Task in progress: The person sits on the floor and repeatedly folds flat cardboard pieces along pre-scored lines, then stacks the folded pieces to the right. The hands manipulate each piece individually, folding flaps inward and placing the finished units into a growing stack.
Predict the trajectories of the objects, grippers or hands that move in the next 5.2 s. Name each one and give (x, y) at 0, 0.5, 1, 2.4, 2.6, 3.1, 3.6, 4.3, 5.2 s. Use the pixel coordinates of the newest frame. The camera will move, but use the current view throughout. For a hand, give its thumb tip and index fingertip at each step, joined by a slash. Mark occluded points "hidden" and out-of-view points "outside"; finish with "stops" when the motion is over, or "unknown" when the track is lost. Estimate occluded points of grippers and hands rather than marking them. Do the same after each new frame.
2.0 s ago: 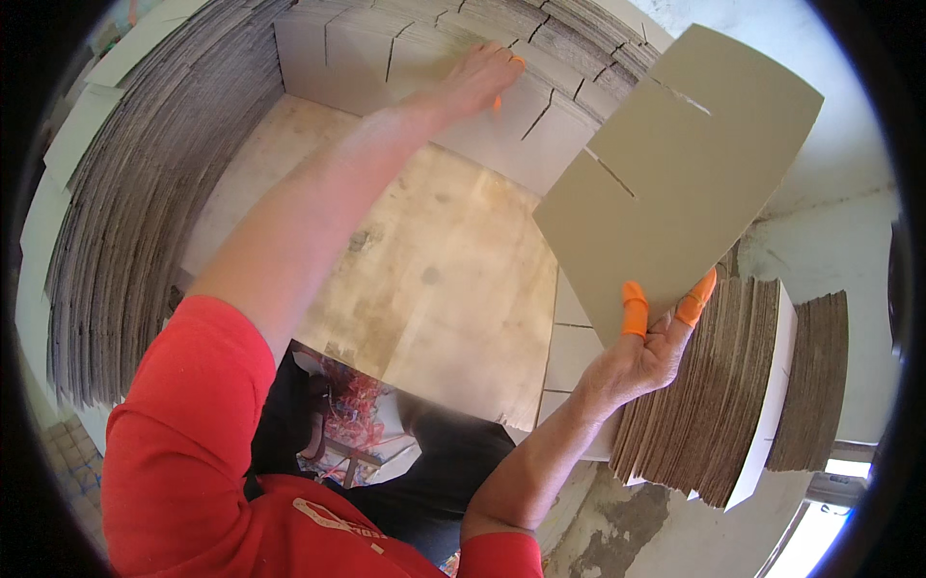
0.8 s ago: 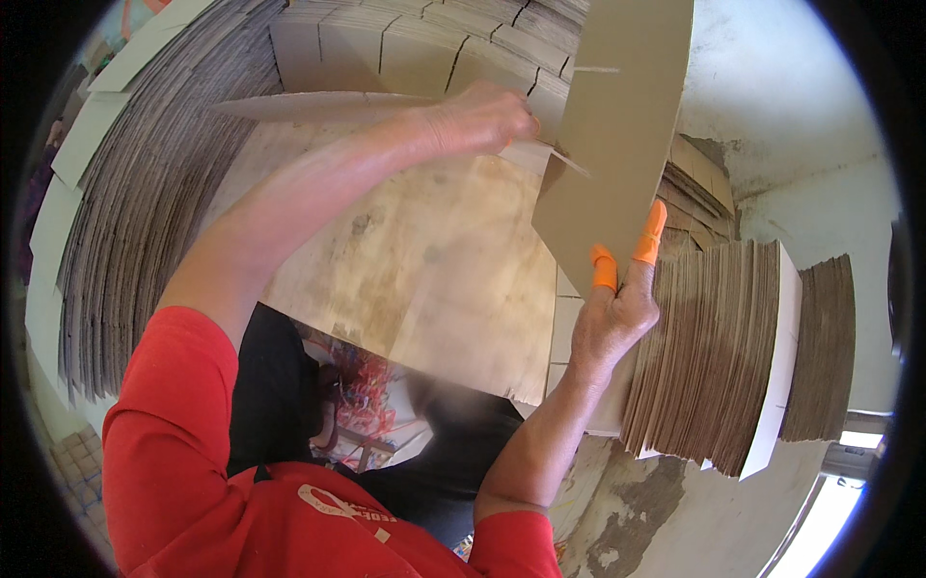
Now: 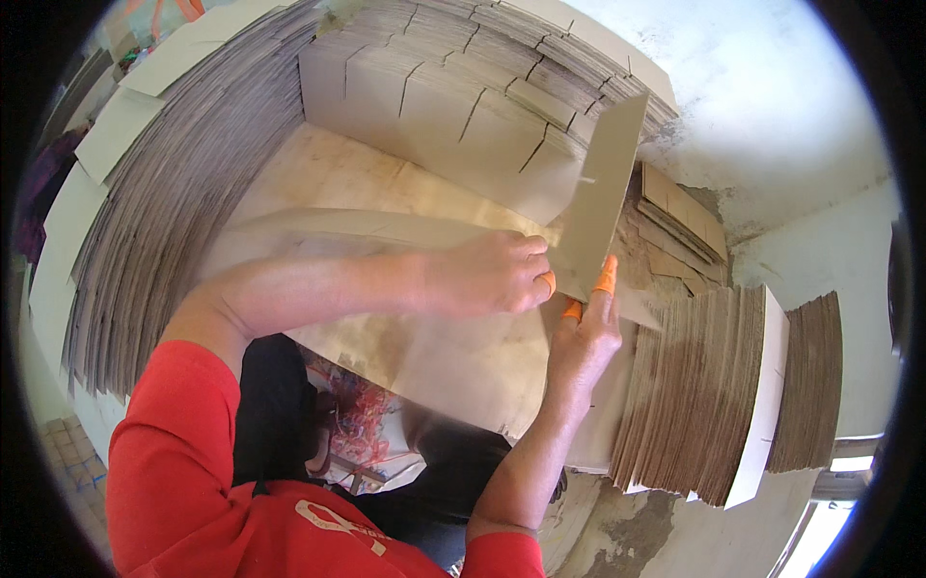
short two-slot cardboard divider: (600, 198) (603, 188) (597, 184) (523, 324) (529, 338) stops
long slotted cardboard strip: (420, 253) (454, 271) (448, 270) (380, 368) (380, 364) (390, 370) (335, 355) (352, 347) (352, 347)
long slotted cardboard strip: (434, 123) (434, 123) (439, 134) (389, 290) (392, 282) (392, 282) (392, 282) (350, 257) (367, 267)
short two-slot cardboard divider: hidden hidden hidden (764, 417) (764, 417) (782, 390) (554, 367) (492, 352) (436, 347)
left hand: (519, 300)/(528, 286) (484, 135)/(503, 106) (492, 127)/(503, 117) (430, 249)/(453, 208) (333, 275)/(347, 210) (346, 334)/(357, 314) (362, 336)/(368, 321) (380, 241)/(393, 218) (378, 215)/(392, 181)
right hand: (578, 304)/(613, 255) (559, 301)/(605, 263) (557, 300)/(602, 257) (552, 387)/(581, 341) (718, 434)/(765, 434) (767, 452)/(772, 442) (635, 450)/(699, 373) (581, 428)/(631, 345) (539, 383)/(586, 327)

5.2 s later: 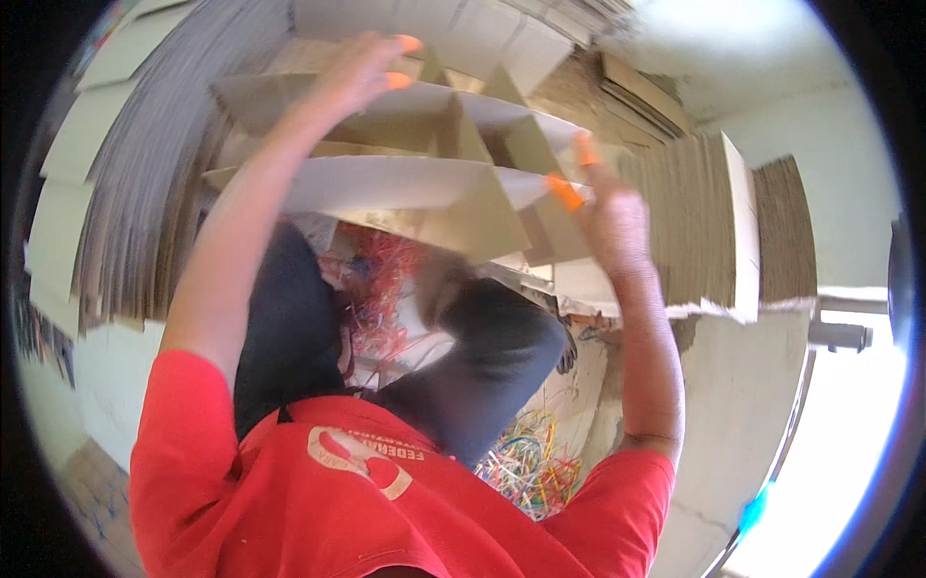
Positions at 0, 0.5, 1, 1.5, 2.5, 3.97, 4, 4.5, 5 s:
long slotted cardboard strip: (394, 192) (421, 188) (416, 188) (369, 187) (358, 173) (428, 176) (426, 176) (341, 174) (327, 182)
long slotted cardboard strip: (394, 118) (294, 88) stops
short two-slot cardboard divider: (742, 224) (744, 207) (764, 224) (490, 103) (398, 92) (393, 223) stops
short two-slot cardboard divider: hidden hidden (743, 228) (743, 228) (743, 228) (782, 207) (784, 177) (379, 54) (314, 69)
left hand: (401, 75)/(412, 47) (322, 165)/(327, 126) (317, 178)/(324, 142) (348, 173)/(354, 155) (360, 146)/(364, 138) (289, 151)/(292, 115) (288, 150)/(289, 114) (280, 150)/(278, 131) (287, 145)/(289, 133)
right hand: (560, 190)/(589, 139) (740, 267)/(740, 276) (761, 268)/(770, 262) (589, 161)/(624, 71) (481, 116)/(493, 38) (774, 263)/(774, 261) (780, 255)/(781, 252) (535, 74)/(520, 38) (375, 57)/(393, 14)

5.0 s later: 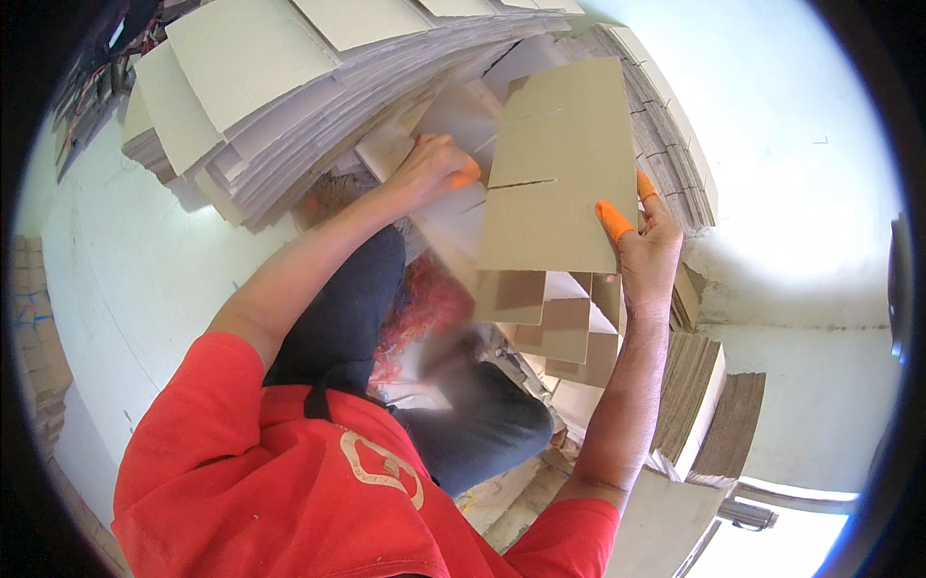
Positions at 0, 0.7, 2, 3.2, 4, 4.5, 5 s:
short two-slot cardboard divider: (590, 358) (590, 358) (571, 369) hidden hidden hidden hidden
long slotted cardboard strip: (460, 228) (451, 226) (523, 277) outside outside hidden hidden
long slotted cardboard strip: (466, 126) (466, 126) (500, 240) hidden hidden hidden hidden
short two-slot cardboard divider: (511, 296) (511, 296) (540, 264) hidden hidden hidden hidden
short two-slot cardboard divider: (557, 171) (518, 178) (503, 174) hidden hidden hidden hidden
short two-slot cardboard divider: (705, 407) (705, 407) (705, 407) (705, 414) (713, 392) (727, 323) (607, 211)
left hand: (465, 182)/(473, 176) (469, 173)/(477, 169) (510, 191)/(534, 189) (408, 15)/(414, 10) (440, 28)/(430, 18) (566, 225)/(583, 182) (581, 166)/(577, 162)
right hand: (610, 211)/(627, 186) (546, 198)/(561, 154) (540, 292)/(553, 277) (675, 425)/(678, 438) (688, 427)/(691, 435) (725, 368)/(736, 362) (611, 278)/(652, 262)

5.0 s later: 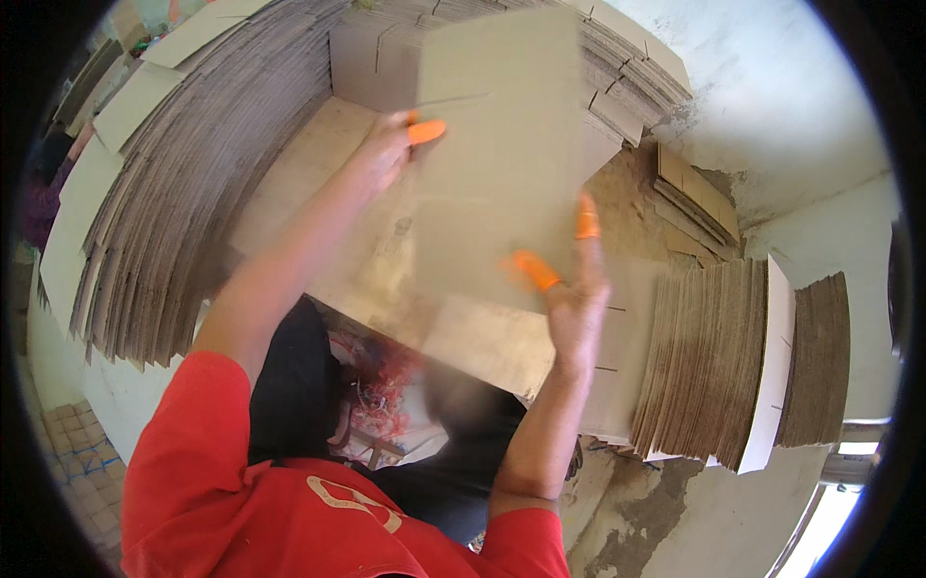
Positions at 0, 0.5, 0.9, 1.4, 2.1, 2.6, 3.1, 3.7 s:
short two-slot cardboard divider: (499, 159) (662, 167) (665, 152) (620, 156) (627, 165) (622, 153) stops
long slotted cardboard strip: (398, 75) (398, 75) (472, 104) (481, 161) (488, 218) (513, 215) (518, 213) (524, 222)
long slotted cardboard strip: hidden hidden hidden (479, 100) (479, 100) (479, 100) (482, 110) (489, 117)
left hand: (438, 125)/(441, 122) (525, 108)/(541, 89) (530, 108)/(538, 104) (546, 175)/(552, 176) (556, 251)/(560, 227) (515, 99)/(530, 80) (519, 101)/(521, 94) (520, 110)/(532, 105)
right hand: (530, 254)/(584, 199) (639, 248)/(703, 229) (631, 246)/(693, 225) (606, 250)/(642, 209) (588, 258)/(644, 219) (581, 250)/(628, 211) stops

